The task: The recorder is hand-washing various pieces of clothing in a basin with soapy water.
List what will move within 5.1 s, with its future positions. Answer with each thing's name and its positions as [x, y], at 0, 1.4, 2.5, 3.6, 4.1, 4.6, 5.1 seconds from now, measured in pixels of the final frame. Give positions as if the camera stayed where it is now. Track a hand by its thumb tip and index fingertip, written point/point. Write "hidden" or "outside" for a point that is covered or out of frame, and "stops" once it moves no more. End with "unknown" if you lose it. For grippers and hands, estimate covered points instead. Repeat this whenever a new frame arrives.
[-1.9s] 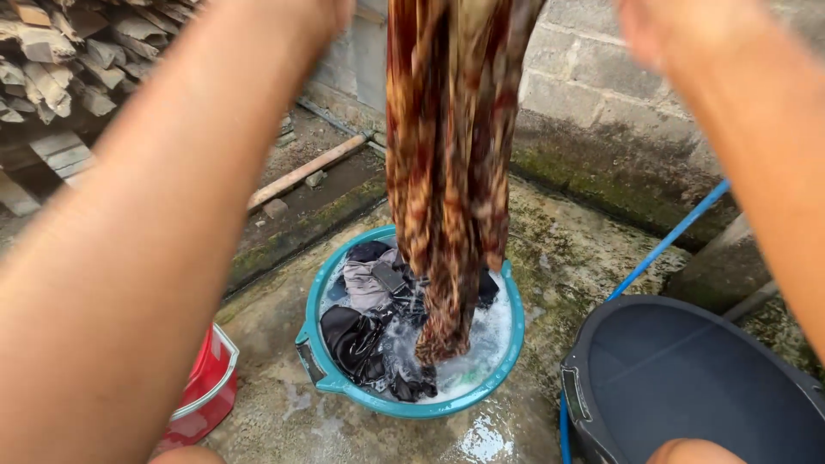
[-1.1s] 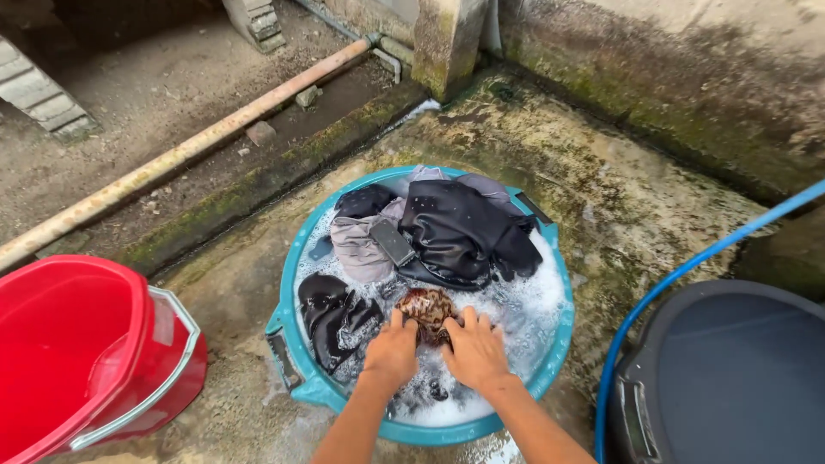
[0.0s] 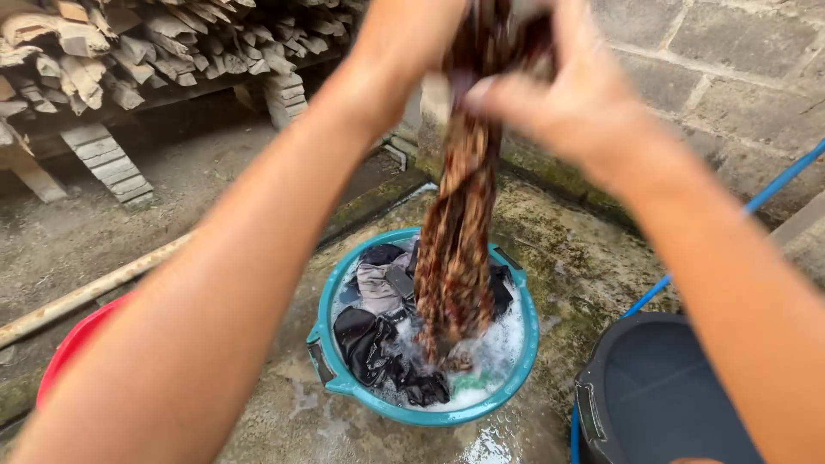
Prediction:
brown patterned garment: [460, 206] [445, 251] [437, 294] [443, 219] [464, 215] [416, 286] [437, 246]
left hand: [476, 13]/[449, 70] [461, 322]/[425, 258] [469, 242]/[456, 196] [436, 187]/[427, 185] [446, 181]/[441, 158] [450, 260]/[441, 233] [426, 253]/[430, 218]
right hand: [465, 95]/[496, 18] [475, 138]/[474, 127] [452, 294]/[472, 220] [475, 186]/[457, 203] [516, 226]/[448, 226] [459, 213]/[448, 219] [466, 203]/[462, 209]

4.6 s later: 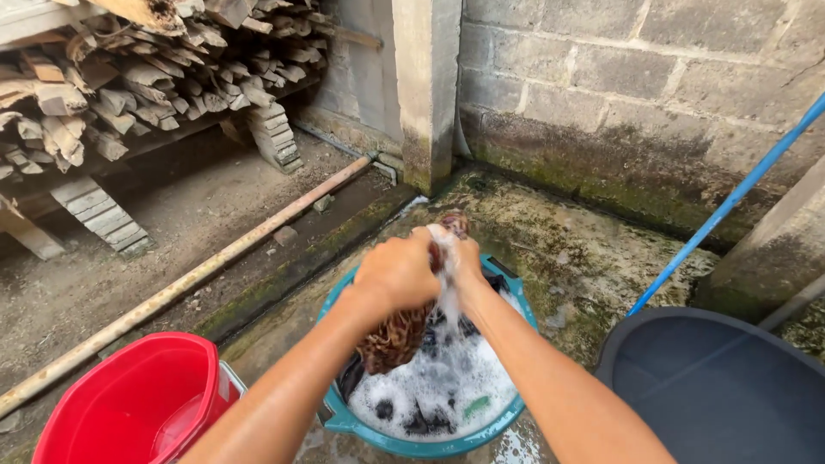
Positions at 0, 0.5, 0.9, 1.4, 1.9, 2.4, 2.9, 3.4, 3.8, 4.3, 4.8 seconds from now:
brown patterned garment: [406, 309] [423, 266] [431, 261] [600, 248] [732, 410] [749, 435] stops
black garment: [425, 420] [425, 420] [425, 420] [425, 420] [425, 420] [425, 420] [425, 420] [401, 422] [405, 394] [414, 358] [402, 339]
left hand: [431, 284]/[420, 254] [406, 278]/[408, 240] [416, 235]/[403, 208] [587, 230]/[578, 199] [738, 362]/[704, 333] [695, 341]/[678, 310] [464, 301]/[454, 276] [383, 341]/[378, 324] [381, 335]/[377, 319] [396, 374]/[387, 343] [385, 305]/[390, 309]
right hand: [442, 229]/[432, 236] [446, 219]/[444, 225] [456, 240]/[417, 247] [647, 222]/[630, 230] [800, 347]/outside [723, 313]/[708, 313] [497, 298]/[491, 299] [400, 439]/[394, 409] [409, 369]/[412, 360] [409, 306]/[407, 314] [422, 290]/[414, 287]

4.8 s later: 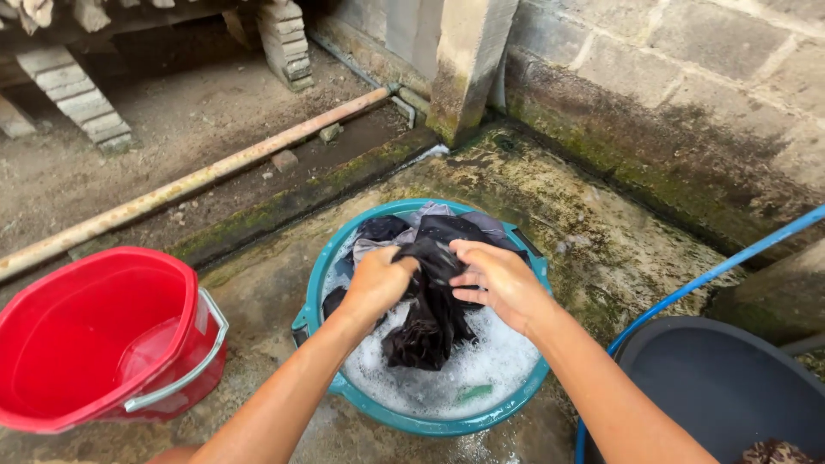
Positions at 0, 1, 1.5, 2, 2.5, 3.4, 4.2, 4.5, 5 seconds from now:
black garment: [428, 307] [465, 293] [435, 324] [428, 329] [449, 317] [484, 287] [457, 288] [449, 302] [443, 345]
left hand: [416, 263]/[418, 268] [392, 273]/[387, 247] [420, 274]/[424, 276] [418, 282]/[419, 267] [416, 292]/[421, 283] [439, 314]/[447, 291] [386, 250]/[406, 230] [417, 275]/[419, 249] [430, 349]/[420, 329]
right hand: [465, 254]/[450, 247] [519, 218]/[524, 196] [489, 277]/[481, 270] [482, 256]/[475, 242] [521, 238]/[527, 248] [555, 194]/[551, 175] [542, 264]/[537, 243] [527, 302]/[537, 289] [465, 363]/[465, 341]

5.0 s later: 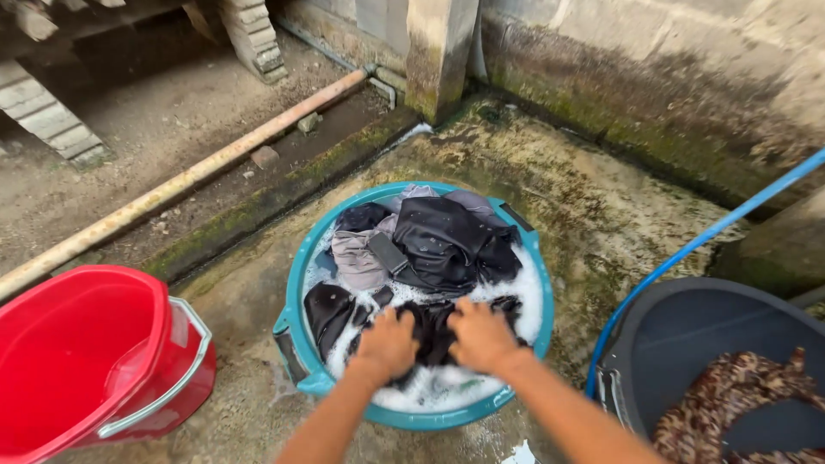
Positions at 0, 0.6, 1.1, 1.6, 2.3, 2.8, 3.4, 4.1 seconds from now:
black garment: [432, 333] [431, 337] [501, 59] [509, 73] [419, 307] [417, 290] [407, 284] [414, 326]
dark gray scrub brush: [387, 251] [387, 251] [387, 251] [387, 251] [387, 251] hidden hidden [379, 233]
left hand: [418, 339]/[406, 318] [420, 324]/[417, 323] outside outside [410, 332]/[402, 313] [395, 269]/[392, 256] [409, 226]/[411, 223] [371, 331]/[356, 319]
right hand: [455, 350]/[455, 327] [451, 319]/[457, 322] outside outside/[575, 4] [432, 328]/[433, 307] [471, 251]/[478, 249] [451, 224]/[447, 213] [375, 255]/[377, 236]

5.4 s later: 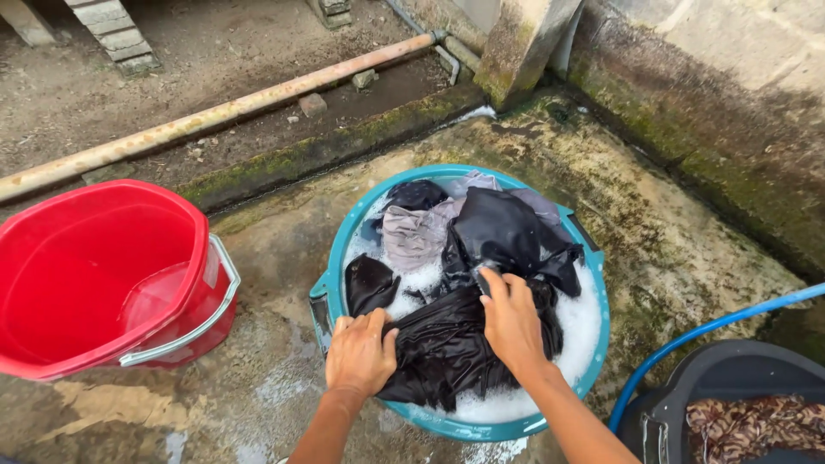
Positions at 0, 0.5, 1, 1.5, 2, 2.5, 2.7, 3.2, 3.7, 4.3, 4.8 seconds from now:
black garment: [451, 345] [447, 358] [433, 348] [427, 352] [433, 348] [437, 340] [448, 345] [463, 344] [457, 341] [427, 343] [433, 342]
dark gray scrub brush: [486, 280] [479, 306] [441, 313] [442, 312] [487, 302] [511, 284] [424, 305] [382, 318] [388, 316] [504, 294] [508, 300]
left hand: [396, 331]/[386, 327] [407, 335]/[391, 325] [371, 296]/[358, 295] [363, 308]/[349, 306] [364, 308]/[351, 311] [365, 304]/[353, 310] [368, 305]/[355, 312] [366, 308]/[355, 313] [362, 300]/[352, 306] stops
right hand: [484, 300]/[484, 270] [491, 329]/[484, 301] [449, 338]/[434, 304] [462, 341]/[437, 309] [490, 327]/[480, 293] [508, 314]/[493, 286] [430, 328]/[423, 299] [409, 325]/[400, 298] [399, 333]/[391, 304] [489, 318]/[472, 290] [511, 320]/[509, 291]

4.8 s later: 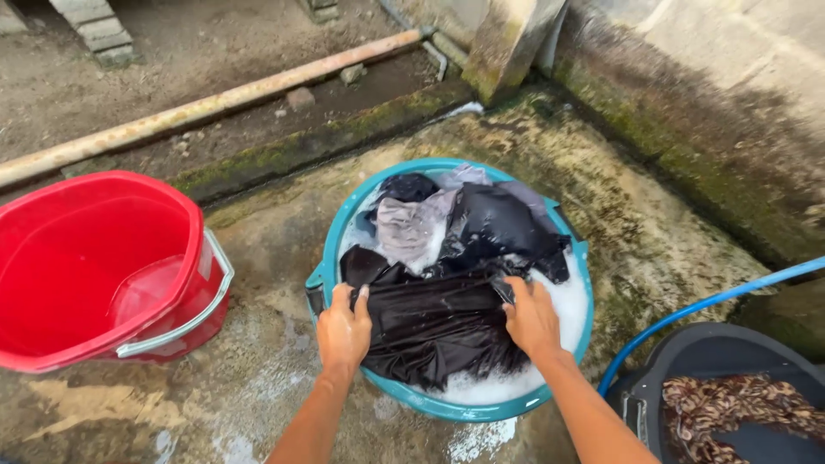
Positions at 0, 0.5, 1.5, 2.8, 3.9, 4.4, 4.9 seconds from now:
black garment: [436, 329] [440, 335] [484, 283] [460, 334] [471, 316] [446, 312] [454, 319]
dark gray scrub brush: [504, 291] [508, 313] [573, 210] [537, 272] [428, 327] [462, 325] [515, 332]
left hand: [364, 290]/[352, 294] [390, 275]/[401, 278] [430, 268]/[443, 272] [411, 303]/[407, 295] [402, 327]/[392, 311] stops
right hand: [508, 307]/[507, 280] [499, 325]/[518, 311] [560, 217]/[583, 208] [527, 270]/[542, 266] [431, 335]/[432, 300] [462, 339]/[458, 311] [481, 345]/[478, 321]

